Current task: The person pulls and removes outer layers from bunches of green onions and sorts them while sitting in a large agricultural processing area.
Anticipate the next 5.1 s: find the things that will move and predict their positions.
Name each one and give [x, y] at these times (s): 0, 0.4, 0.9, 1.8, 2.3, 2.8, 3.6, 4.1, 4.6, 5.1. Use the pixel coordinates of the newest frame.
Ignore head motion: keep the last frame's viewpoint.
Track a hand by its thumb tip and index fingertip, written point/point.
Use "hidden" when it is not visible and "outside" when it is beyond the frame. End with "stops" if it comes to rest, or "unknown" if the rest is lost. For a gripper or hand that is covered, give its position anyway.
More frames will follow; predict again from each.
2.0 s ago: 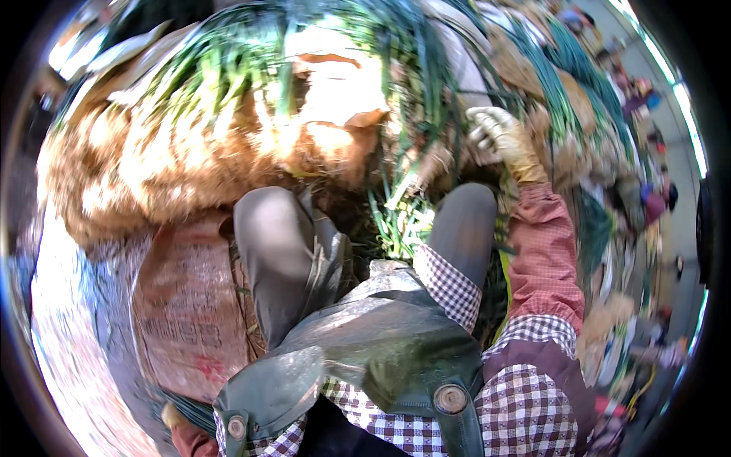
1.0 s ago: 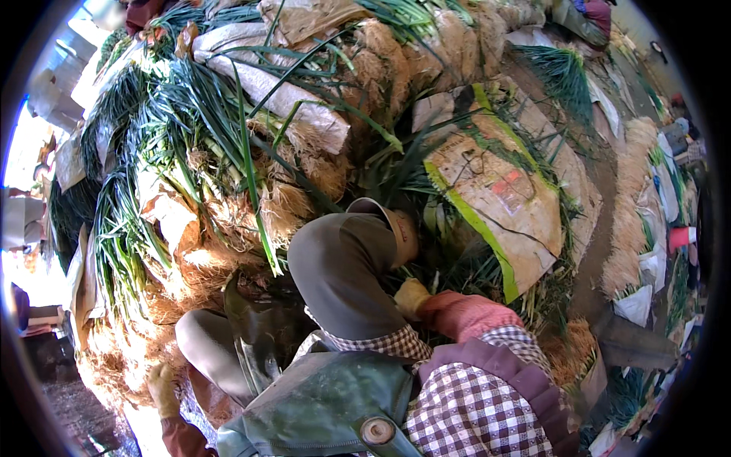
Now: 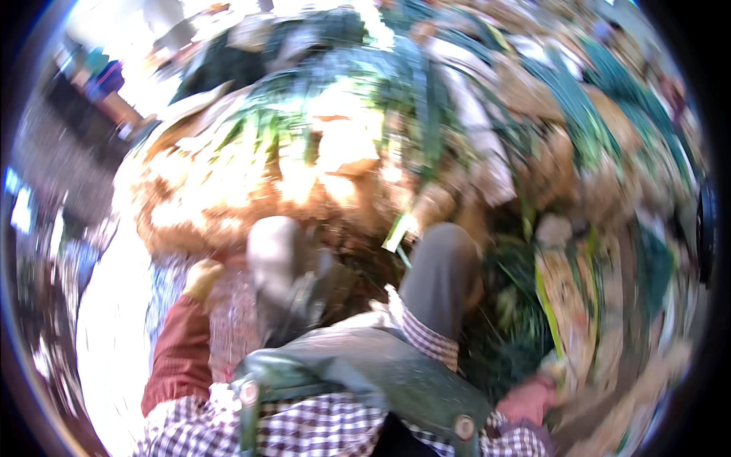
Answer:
woven sack with yellow-green edge: [568, 308] [587, 133] [164, 157] [119, 134] [102, 144] [123, 183] stops
crumpled tan sack: [346, 143] [346, 143] [346, 143] [346, 143] [346, 143] [346, 143] [297, 149] [308, 145] [278, 141] [270, 148]
handful of unpeeled green onions: hidden hidden hidden hidden hidden [403, 126] [403, 126] [374, 71] [373, 116] [360, 125]
left hand: [218, 271]/[219, 272] [247, 241]/[249, 240] [221, 190]/[215, 191] [221, 107]/[220, 104] [153, 160]/[156, 158] [214, 152]/[207, 143] [262, 177]/[262, 180] [280, 184]/[281, 187] [270, 174]/[262, 162] [357, 202]/[351, 191]
right hand: [561, 361]/[562, 355] [470, 141]/[461, 143] [219, 181]/[224, 180] [329, 182]/[325, 188] [335, 216]/[335, 222] [426, 200]/[457, 192] [420, 188]/[444, 146] [413, 55]/[423, 64] [413, 178]/[410, 164] [370, 176]/[380, 175]

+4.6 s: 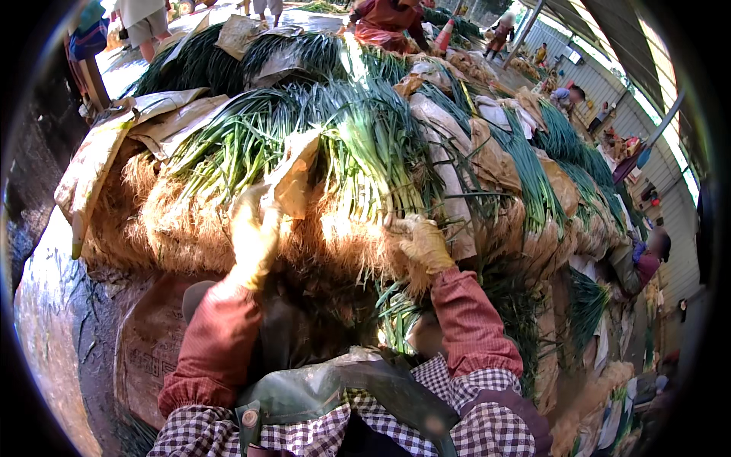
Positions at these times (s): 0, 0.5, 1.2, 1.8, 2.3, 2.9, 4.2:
bunch of peeled green onions: hidden [351, 177] [335, 173] [354, 210] [338, 202] stops
handful of unpeeled green onions: [388, 171] [395, 186] stops
left hand: [274, 206]/[266, 190] [352, 248]/[344, 236] [348, 257]/[350, 249] [346, 254]/[357, 251] [344, 256]/[346, 274] [344, 255]/[348, 252] [338, 255]/[339, 258]
right hand: [401, 232]/[401, 218] [360, 222]/[367, 221] [384, 195]/[385, 205] [348, 237]/[337, 239] [367, 264]/[374, 256] [341, 246]/[344, 244] [345, 263]/[345, 265]

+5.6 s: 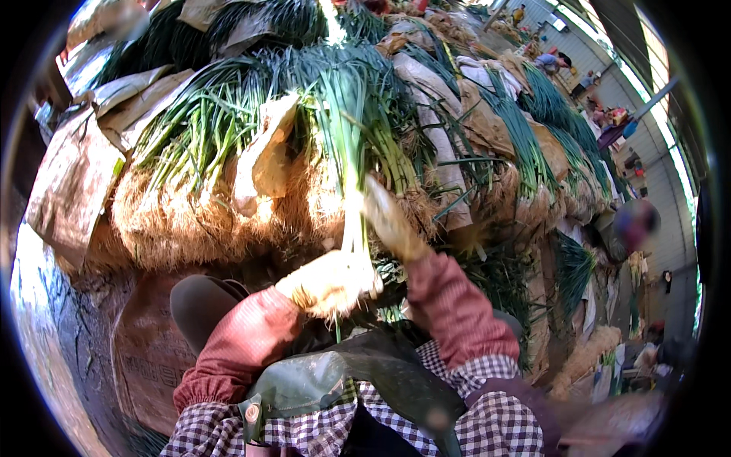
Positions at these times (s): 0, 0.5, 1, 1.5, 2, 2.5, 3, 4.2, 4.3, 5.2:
bunch of peeled green onions: [352, 189] [350, 192] [324, 175] [325, 176] [327, 176] [311, 176] [335, 174] [318, 176] [321, 172] [290, 185]
handful of unpeeled green onions: [394, 160] [394, 160] [387, 150] [390, 146] [394, 141] [398, 135] [419, 149] [402, 144] [410, 146] [385, 155]
left hand: [363, 276]/[371, 279] [367, 270]/[371, 274] [339, 247]/[343, 246] [334, 249]/[337, 242] [324, 235]/[328, 233] [329, 236]/[336, 235] [333, 245]/[342, 243] [341, 262]/[342, 258] [343, 252]/[343, 247] [307, 243]/[309, 229]
right hand: [359, 196]/[368, 174] [426, 170]/[423, 170] [393, 185]/[405, 180] [338, 214]/[342, 210] [405, 208]/[399, 209] [432, 158]/[445, 144] [343, 192]/[332, 191] [408, 186]/[420, 183] [414, 186]/[423, 185] [397, 181]/[407, 179]

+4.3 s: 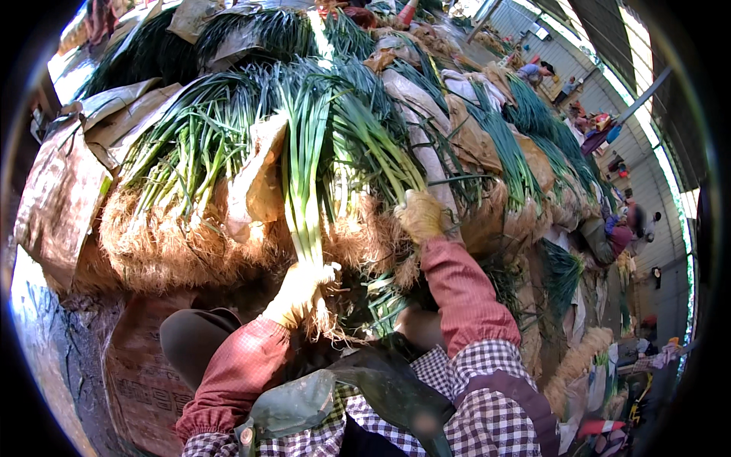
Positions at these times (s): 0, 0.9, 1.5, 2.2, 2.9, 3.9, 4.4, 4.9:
bunch of peeled green onions: [304, 197] [275, 211] [302, 204] [304, 197] [306, 209] [323, 219] [327, 222] [321, 218]
handful of unpeeled green onions: [391, 166] [366, 177] hidden hidden hidden hidden hidden hidden
left hand: [330, 275]/[330, 271] [295, 270]/[296, 255] [319, 268]/[324, 257] [322, 275]/[326, 257] [310, 280]/[317, 271] [332, 302]/[338, 292] [330, 290]/[331, 283] [324, 295]/[324, 285]
right hand: [395, 205]/[404, 204] [379, 201]/[389, 199] [341, 217]/[335, 220] [338, 240]/[336, 244] [337, 298]/[333, 298] [348, 237]/[344, 240] [353, 323]/[356, 321] [330, 279]/[331, 278]

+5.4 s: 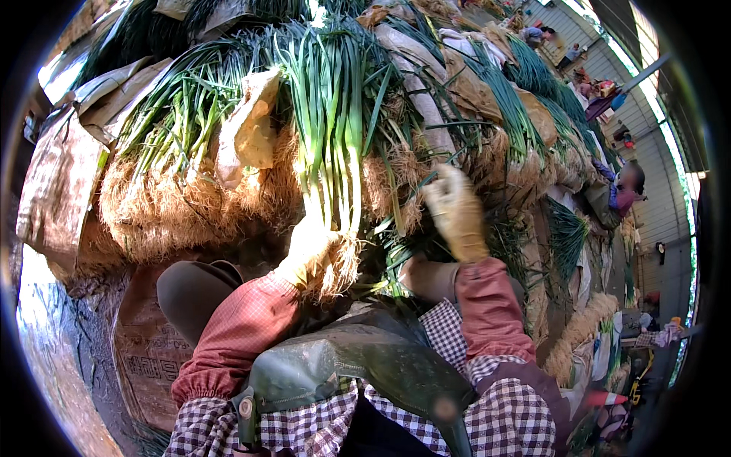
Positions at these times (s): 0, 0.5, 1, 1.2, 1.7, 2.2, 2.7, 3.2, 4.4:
bunch of peeled green onions: [331, 166] [315, 148] [326, 155] [310, 154] [288, 155] [308, 164] [298, 147] [298, 147] [300, 154]
left hand: [343, 233]/[338, 223] [302, 232]/[305, 226] [340, 235]/[345, 229] [319, 228]/[322, 219] [302, 223]/[308, 214] [326, 222]/[335, 215] [331, 221]/[337, 215] [329, 215]/[339, 206] [321, 220]/[327, 207]
right hand: [432, 185]/[442, 170] [344, 228]/[340, 231] [329, 221]/[329, 222] [323, 210]/[318, 212] [333, 169]/[327, 183] [323, 218]/[317, 203] [312, 187]/[307, 178] [394, 156]/[409, 153] [340, 189]/[330, 190]

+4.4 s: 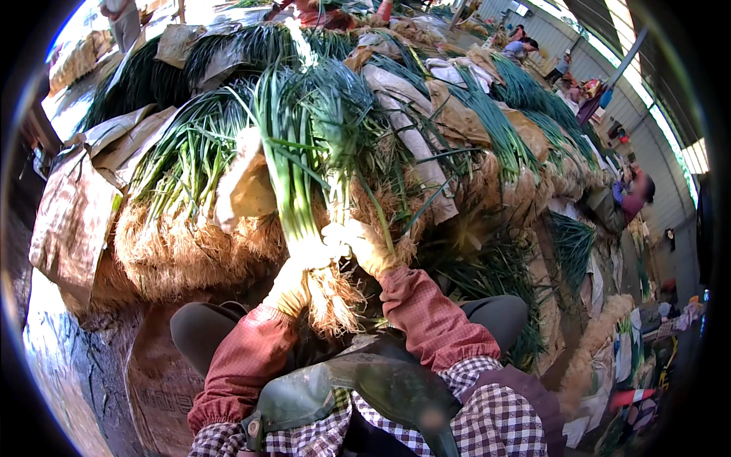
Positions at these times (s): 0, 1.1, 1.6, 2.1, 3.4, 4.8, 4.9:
small clump of dark-leaved green onions: hidden hidden hidden hidden [362, 119] [388, 145] [378, 180]
left hand: [321, 260]/[325, 248] [329, 267]/[335, 262] [336, 277]/[341, 272] [320, 254]/[325, 248] [316, 252]/[325, 245] stops
right hand: [336, 229]/[327, 231] [349, 245]/[341, 241] [336, 226]/[330, 233] [462, 221]/[458, 225] [393, 180]/[400, 166] [417, 182]/[416, 187] [393, 220]/[398, 218]

